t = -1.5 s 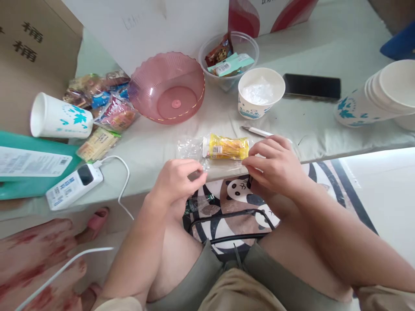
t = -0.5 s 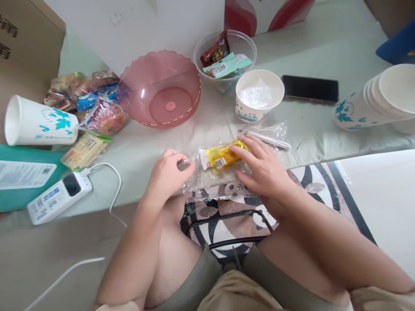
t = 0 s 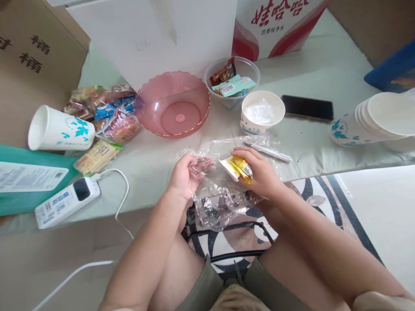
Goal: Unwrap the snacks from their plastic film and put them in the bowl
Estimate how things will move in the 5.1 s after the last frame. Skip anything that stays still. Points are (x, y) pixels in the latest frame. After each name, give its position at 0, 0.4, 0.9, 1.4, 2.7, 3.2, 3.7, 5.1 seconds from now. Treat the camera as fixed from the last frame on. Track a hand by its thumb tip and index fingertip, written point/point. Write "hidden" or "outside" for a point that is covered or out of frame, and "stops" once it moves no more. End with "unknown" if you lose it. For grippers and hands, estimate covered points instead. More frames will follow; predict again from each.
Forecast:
yellow snack packet: (239, 168) (285, 155) (227, 75) (220, 81) (229, 74) stops
clear plastic film: (222, 180) (228, 172) (227, 165) (226, 169) (196, 170) (196, 176) (196, 182) (228, 166)
left hand: (197, 158)/(199, 159) (196, 154)/(198, 155) (201, 147)/(200, 151) (202, 147)/(201, 152) (175, 178)/(172, 163) unknown
right hand: (235, 174)/(229, 155) (268, 157)/(266, 143) (227, 87)/(233, 68) (221, 75)/(218, 72) (237, 166)/(243, 145) (234, 175)/(233, 158) (236, 177)/(241, 176) (282, 153)/(287, 160)

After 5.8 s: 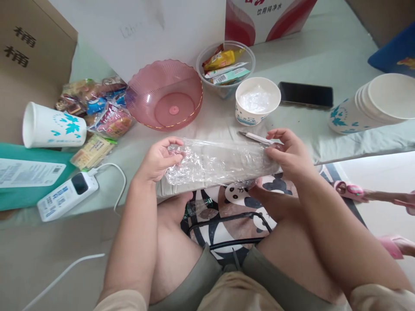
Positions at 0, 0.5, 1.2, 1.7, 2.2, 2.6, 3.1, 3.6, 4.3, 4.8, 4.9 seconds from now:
clear plastic film: (220, 162) (206, 191) (228, 148) (227, 160) (225, 167) (226, 167) (228, 165) (239, 159) (270, 77) (260, 96) (258, 102)
left hand: (185, 157)/(182, 147) (190, 186)/(196, 168) (217, 157)/(217, 151) (200, 153)/(209, 162) (198, 154)/(208, 163) (217, 161)/(217, 153) (201, 151)/(207, 159) (241, 162)/(238, 150) (209, 138)/(208, 140) (173, 136)/(178, 143) (159, 135)/(161, 146)
right hand: (265, 150)/(265, 138) (228, 186)/(222, 166) (242, 151)/(237, 150) (250, 156)/(247, 164) (236, 161)/(243, 135) (237, 154)/(239, 155) (254, 149)/(246, 160) unknown

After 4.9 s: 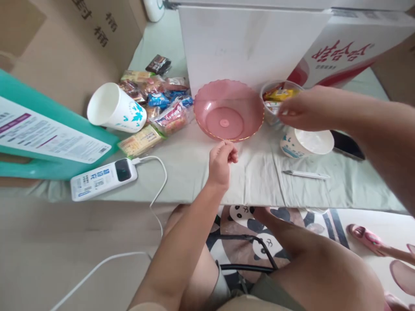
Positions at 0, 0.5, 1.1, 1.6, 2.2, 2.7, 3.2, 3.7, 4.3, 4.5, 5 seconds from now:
red and white snack packet: (174, 116) (170, 124) (296, 169) (297, 190) (293, 175) (269, 163) (274, 159) (275, 168) (275, 176) (269, 174) (279, 176)
clear plastic film: (172, 114) (168, 124) (296, 156) (297, 186) (290, 174) (268, 162) (271, 158) (272, 168) (266, 173) (264, 172) (273, 175)
white craft knife: (305, 175) (305, 175) (305, 175) (305, 175) (305, 175) (297, 172) (275, 174) (291, 169) (303, 176) stops
left hand: (233, 145)/(233, 155) (230, 146)/(225, 161) (288, 175)/(281, 164) (309, 189)/(292, 176) (293, 169)/(275, 172) (274, 178)/(259, 148) (281, 173)/(256, 151) (275, 177)/(257, 165) (252, 161)/(247, 156) (233, 161)/(231, 151) (248, 167)/(248, 168)
right hand: (278, 122)/(282, 124) (169, 131)/(170, 122) (288, 177)/(304, 171) (307, 183)/(302, 163) (308, 179)/(296, 175) (301, 179)/(295, 180) (285, 184)/(287, 199) (299, 175)/(296, 174) (292, 180)/(282, 171) (307, 178)/(300, 178) (300, 181)/(293, 182)

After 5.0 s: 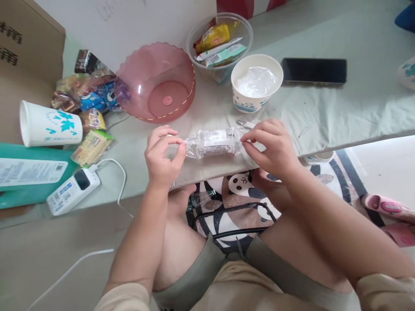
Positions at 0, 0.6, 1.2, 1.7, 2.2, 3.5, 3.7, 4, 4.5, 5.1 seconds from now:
red and white snack packet: (217, 143) (218, 145) (207, 147) (220, 144) (279, 80) (208, 41) (220, 45) stops
clear plastic film: (215, 143) (220, 153) (202, 159) (196, 164) (219, 149) (209, 152) (217, 152) (208, 154) (203, 154) (208, 152)
left hand: (182, 144)/(184, 145) (202, 161)/(197, 148) (194, 145)/(182, 146) (187, 155)/(181, 145) (191, 143)/(182, 138) (193, 143)/(185, 137) (196, 142)/(187, 138) (187, 143)/(183, 136) (162, 131)/(161, 137) (162, 125)/(164, 132)
right hand: (244, 141)/(240, 144) (245, 152)/(240, 134) (220, 160)/(205, 147) (222, 153)/(214, 133) (260, 97)/(274, 59) (217, 39)/(218, 23) unknown

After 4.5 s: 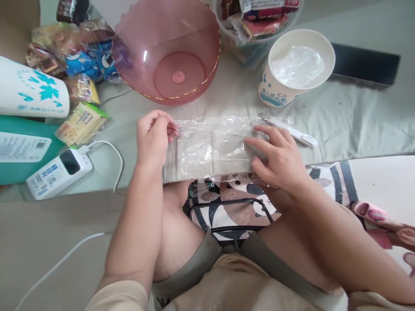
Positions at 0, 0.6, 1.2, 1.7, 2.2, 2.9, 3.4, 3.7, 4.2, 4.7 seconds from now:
clear plastic film: (217, 149) (226, 147) (218, 146) (234, 149) (234, 142) (232, 145) (260, 151) (256, 144) (250, 145) (241, 140)
left hand: (171, 114)/(170, 122) (175, 107)/(176, 116) (164, 105)/(163, 116) (201, 142)/(193, 117) (175, 111)/(168, 114) (170, 124)/(163, 101) (205, 141)/(197, 140) (189, 123)/(186, 125) (174, 117)/(185, 121) (167, 107)/(175, 118)
right hand: (256, 157)/(244, 143) (271, 138)/(267, 130) (253, 138)/(254, 129) (280, 127)/(274, 130) (283, 160)/(339, 104) (280, 128)/(279, 124) (306, 114)/(308, 114) (303, 118)/(308, 113) (327, 136)/(313, 139) (321, 128)/(311, 130)

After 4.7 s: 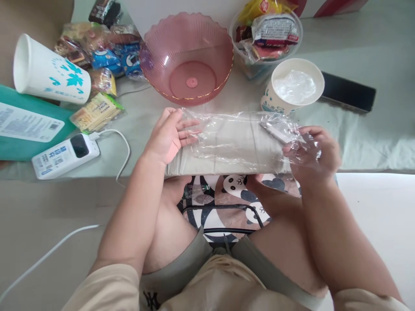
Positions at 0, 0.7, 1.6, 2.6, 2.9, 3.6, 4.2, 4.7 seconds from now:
clear plastic film: (243, 141) (244, 142) (239, 149) (254, 150) (250, 149) (234, 149) (226, 141) (233, 146)
left hand: (183, 106)/(187, 116) (205, 154)/(207, 147) (241, 153)/(247, 148) (237, 156)/(249, 150) (240, 181)/(264, 160) (217, 155)/(228, 127) (226, 161)/(235, 146) (220, 158)/(225, 152)
right hand: (310, 137)/(303, 139) (302, 137)/(295, 137) (279, 162)/(279, 135) (293, 147)/(296, 126) (271, 138)/(262, 139) (233, 139)/(241, 122) (236, 154)/(231, 143) (250, 154)/(246, 152)

